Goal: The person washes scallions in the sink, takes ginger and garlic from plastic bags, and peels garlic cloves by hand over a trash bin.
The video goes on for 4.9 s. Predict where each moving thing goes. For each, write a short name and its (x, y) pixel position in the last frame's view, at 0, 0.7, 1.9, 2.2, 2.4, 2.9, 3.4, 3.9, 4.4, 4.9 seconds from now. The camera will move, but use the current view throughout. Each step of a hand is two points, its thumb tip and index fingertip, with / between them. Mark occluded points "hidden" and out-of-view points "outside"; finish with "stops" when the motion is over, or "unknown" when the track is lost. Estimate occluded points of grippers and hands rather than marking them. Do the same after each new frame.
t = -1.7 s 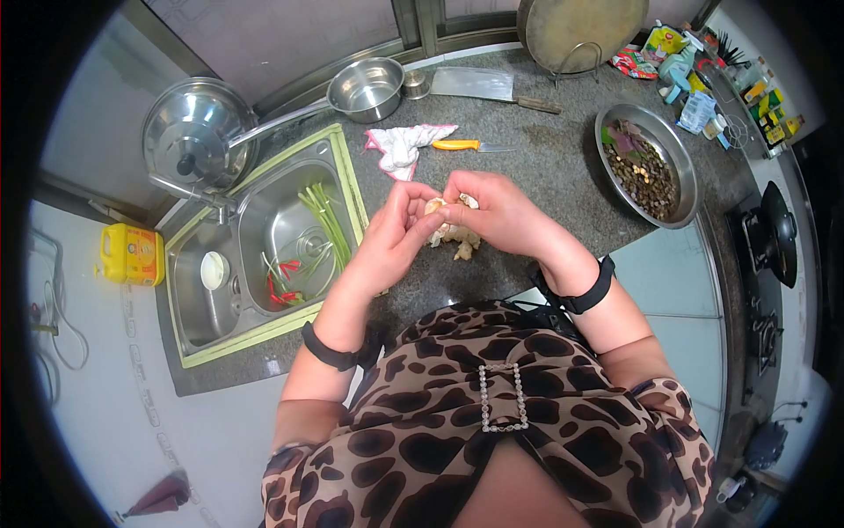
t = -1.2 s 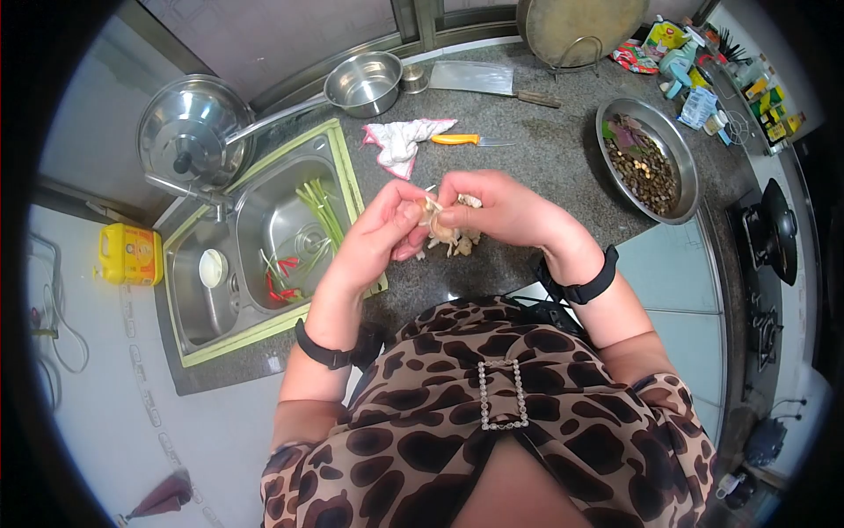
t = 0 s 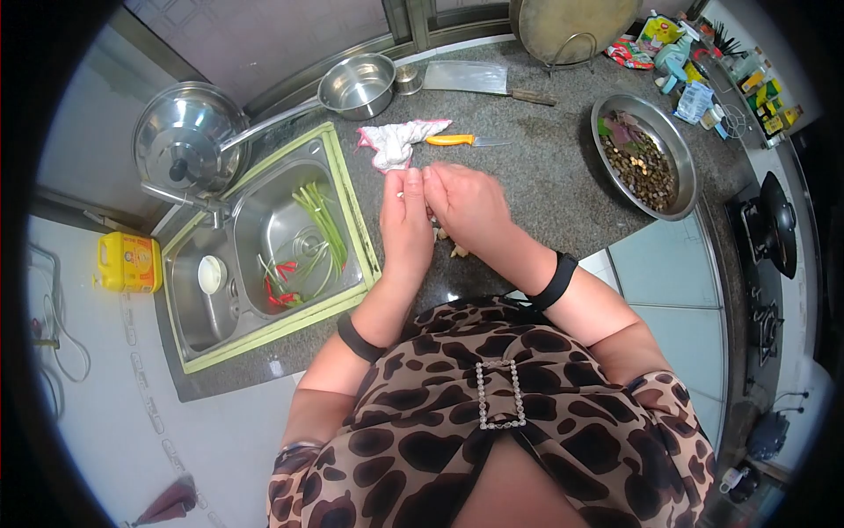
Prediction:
handful of garlic cloves: hidden (423, 193) (439, 221) (439, 222) (440, 212) (428, 213) (422, 209) (403, 213) (398, 261) (384, 259)
papery garlic skins: hidden hidden hidden hidden hidden (462, 188) (448, 194) (433, 202) (427, 191) (424, 186)
left hand: (409, 175)/(425, 185) (400, 176)/(420, 184) (433, 194)/(451, 209) (435, 209)/(452, 221) (436, 215)/(451, 228) (421, 218)/(427, 221) (409, 202)/(426, 213) (385, 184)/(416, 206) (395, 241)/(405, 247) (376, 238)/(390, 241)
right hand: (430, 174)/(438, 186) (435, 168)/(419, 188) (450, 179)/(462, 187) (445, 197)/(452, 205) (446, 188)/(447, 206) (444, 177)/(440, 198) (427, 192)/(428, 186) (418, 173)/(424, 189) (433, 235)/(434, 231) (430, 187)/(431, 182)

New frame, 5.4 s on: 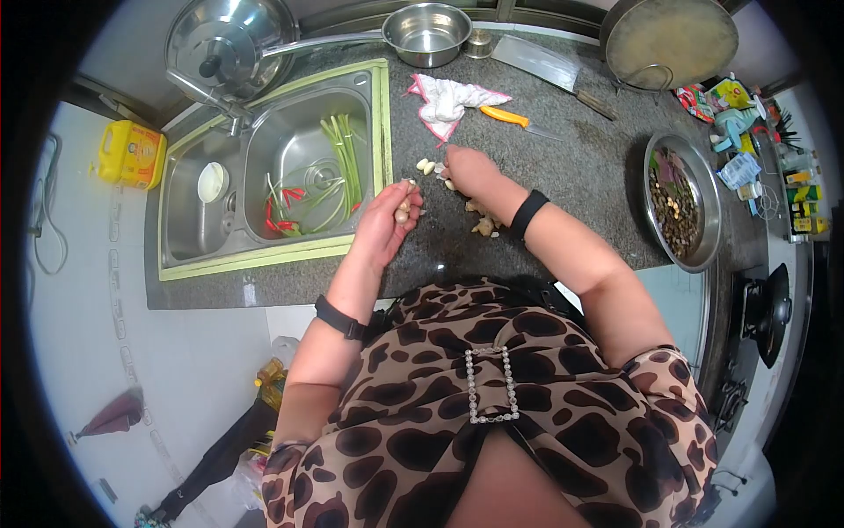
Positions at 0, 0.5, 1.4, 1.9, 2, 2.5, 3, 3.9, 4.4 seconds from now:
handful of garlic cloves: (404, 207) (406, 210) (417, 218) (443, 223) (448, 224) (449, 233) (398, 252) outside outside
papery garlic skins: (470, 165) (473, 177) (490, 165) (530, 238) (525, 244) (500, 248) (461, 255) (433, 520) (457, 502)
left hand: (403, 183)/(415, 189) (406, 186)/(418, 192) (416, 194)/(430, 201) (445, 201)/(456, 210) (452, 202)/(462, 212) (453, 209)/(464, 222) (383, 239)/(405, 251) outside/(432, 527) outside
right hand: (449, 168)/(452, 164) (479, 176)/(481, 171) (487, 170)/(491, 165) (513, 242)/(514, 235) (512, 246)/(513, 240) (500, 241)/(501, 235) (438, 243)/(436, 246) (432, 525)/(431, 520) (451, 504)/(451, 501)

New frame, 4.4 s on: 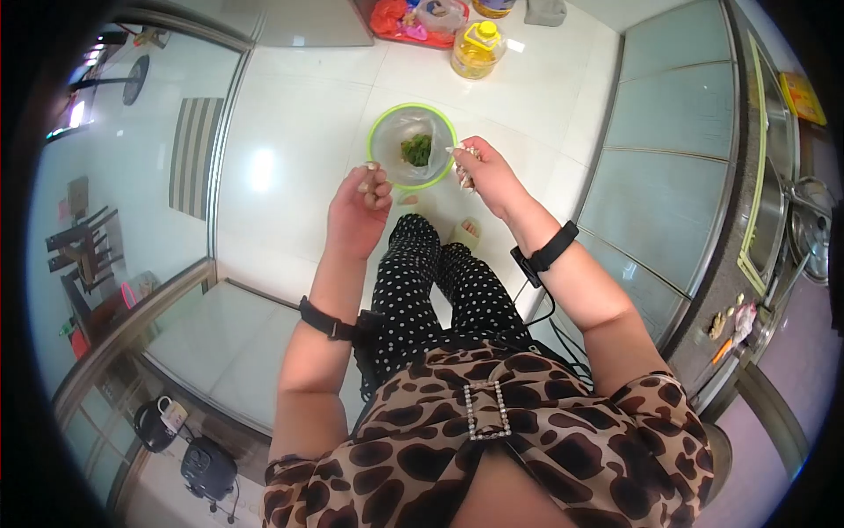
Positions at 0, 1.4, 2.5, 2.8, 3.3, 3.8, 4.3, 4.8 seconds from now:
handful of garlic cloves: (369, 183) (408, 161) (395, 134) (397, 134) (403, 128) (403, 133) (413, 139) (412, 134)
papery garlic skins: (466, 168) hidden (407, 157) stops
left hand: (361, 170)/(373, 165) (406, 145)/(412, 143) (402, 128)/(404, 127) (404, 130)/(405, 128) (398, 123)/(404, 124) (406, 130)/(405, 128) (412, 137)/(413, 137) (405, 131)/(412, 130)
right hand: (454, 153)/(454, 155) (428, 145)/(427, 147) (412, 130)/(412, 126) (412, 130)/(413, 129) (414, 129)/(414, 126) (413, 134)/(413, 132) (419, 137)/(420, 138) (419, 129)/(419, 129)

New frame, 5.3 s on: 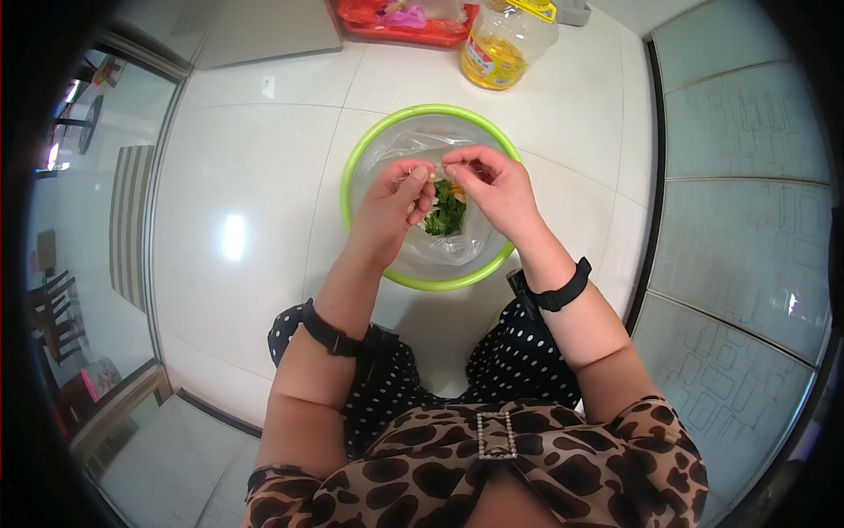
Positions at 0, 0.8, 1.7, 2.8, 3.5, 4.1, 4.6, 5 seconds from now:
left hand: (420, 170)/(430, 169) (434, 174)/(436, 173) (424, 170)/(430, 153) (441, 178)/(442, 168) (444, 182)/(445, 169) (429, 166)/(430, 148) (433, 170)/(435, 153) (434, 167)/(441, 156)
right hand: (451, 173)/(447, 165) (448, 186)/(453, 189) (459, 177)/(458, 171) stops

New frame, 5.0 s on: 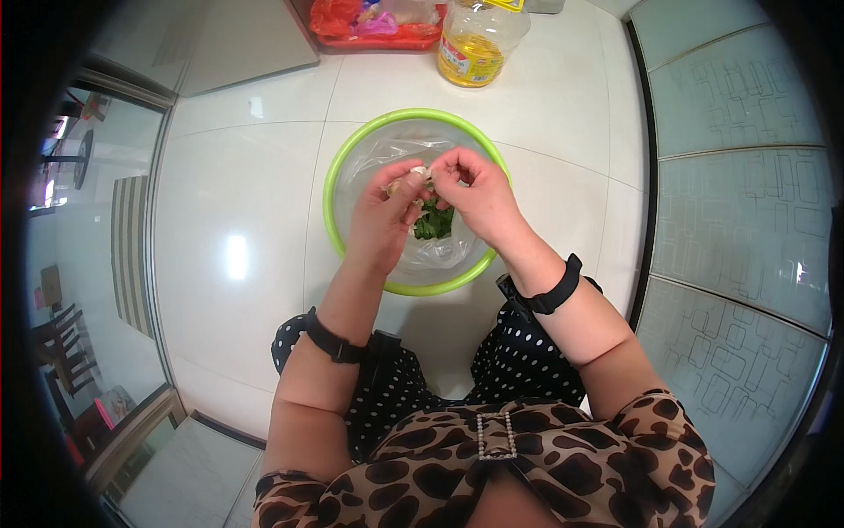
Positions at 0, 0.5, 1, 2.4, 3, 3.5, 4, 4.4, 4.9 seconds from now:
handful of garlic cloves: (410, 178) (392, 188) (395, 187) (413, 180) (414, 177) (395, 174) (408, 180) (416, 177) (421, 178)
left hand: (412, 176)/(419, 164) (383, 167)/(399, 155) (383, 166)/(398, 146) (427, 186)/(418, 170) (427, 181)/(418, 166) (383, 160)/(399, 149) (398, 167)/(412, 159) (428, 184)/(426, 163) (433, 188)/(433, 166)
right hand: (433, 176)/(434, 175) (449, 185)/(439, 180) (421, 190)/(423, 179) (444, 176)/(440, 165) (444, 171)/(448, 169) (439, 188)/(443, 184) (438, 178)/(436, 173) (441, 172)/(437, 174) (443, 172)/(443, 176)

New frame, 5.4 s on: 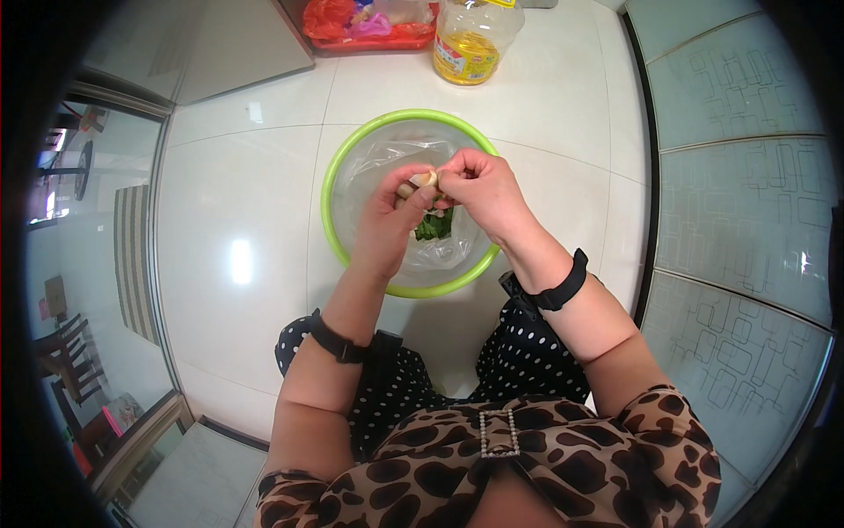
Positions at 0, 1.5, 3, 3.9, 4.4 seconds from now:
handful of garlic cloves: (418, 183) (412, 175) (416, 181) (389, 190) (397, 186)
left hand: (431, 190)/(431, 170) (396, 173)/(415, 163) (424, 187)/(421, 167) (367, 169)/(394, 150) (347, 170)/(395, 145)
right hand: (435, 177)/(444, 181) (422, 178)/(422, 175) (432, 175)/(443, 177) (446, 171)/(454, 168) (406, 214)/(410, 195)

